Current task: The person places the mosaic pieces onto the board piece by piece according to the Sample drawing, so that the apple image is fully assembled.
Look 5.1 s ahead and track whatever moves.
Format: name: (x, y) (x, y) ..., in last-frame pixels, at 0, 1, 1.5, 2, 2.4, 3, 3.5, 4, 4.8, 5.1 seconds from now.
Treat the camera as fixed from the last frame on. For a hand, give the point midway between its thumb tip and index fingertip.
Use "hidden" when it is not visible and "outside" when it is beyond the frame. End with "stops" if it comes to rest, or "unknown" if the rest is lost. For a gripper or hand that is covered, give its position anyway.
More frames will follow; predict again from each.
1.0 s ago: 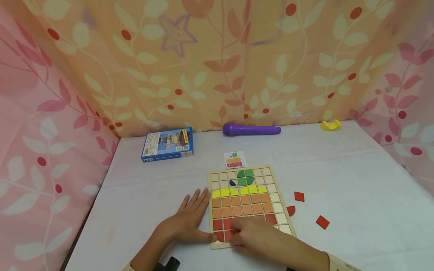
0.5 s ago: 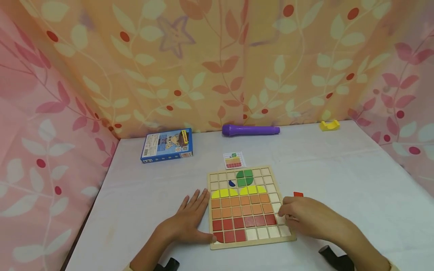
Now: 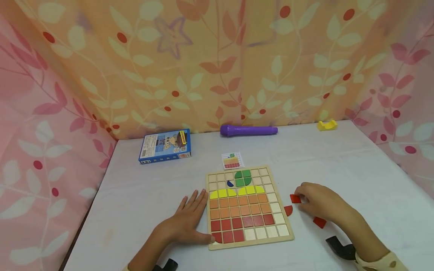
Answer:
red square mosaic tile: (296, 199) (262, 226) (251, 234) stops
red square mosaic tile: (319, 222) (319, 222) (319, 222) (317, 220) (315, 218) (287, 223) (257, 230) (258, 232) stops
right hand: (297, 205) (264, 230) (263, 238) unknown

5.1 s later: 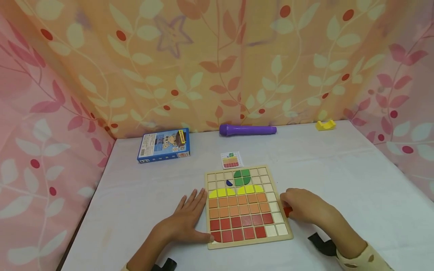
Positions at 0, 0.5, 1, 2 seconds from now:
red quarter-circle mosaic tile: (288, 210) (288, 210) (273, 220) (271, 232)
right hand: (287, 215) (288, 215) (281, 227) (270, 237)

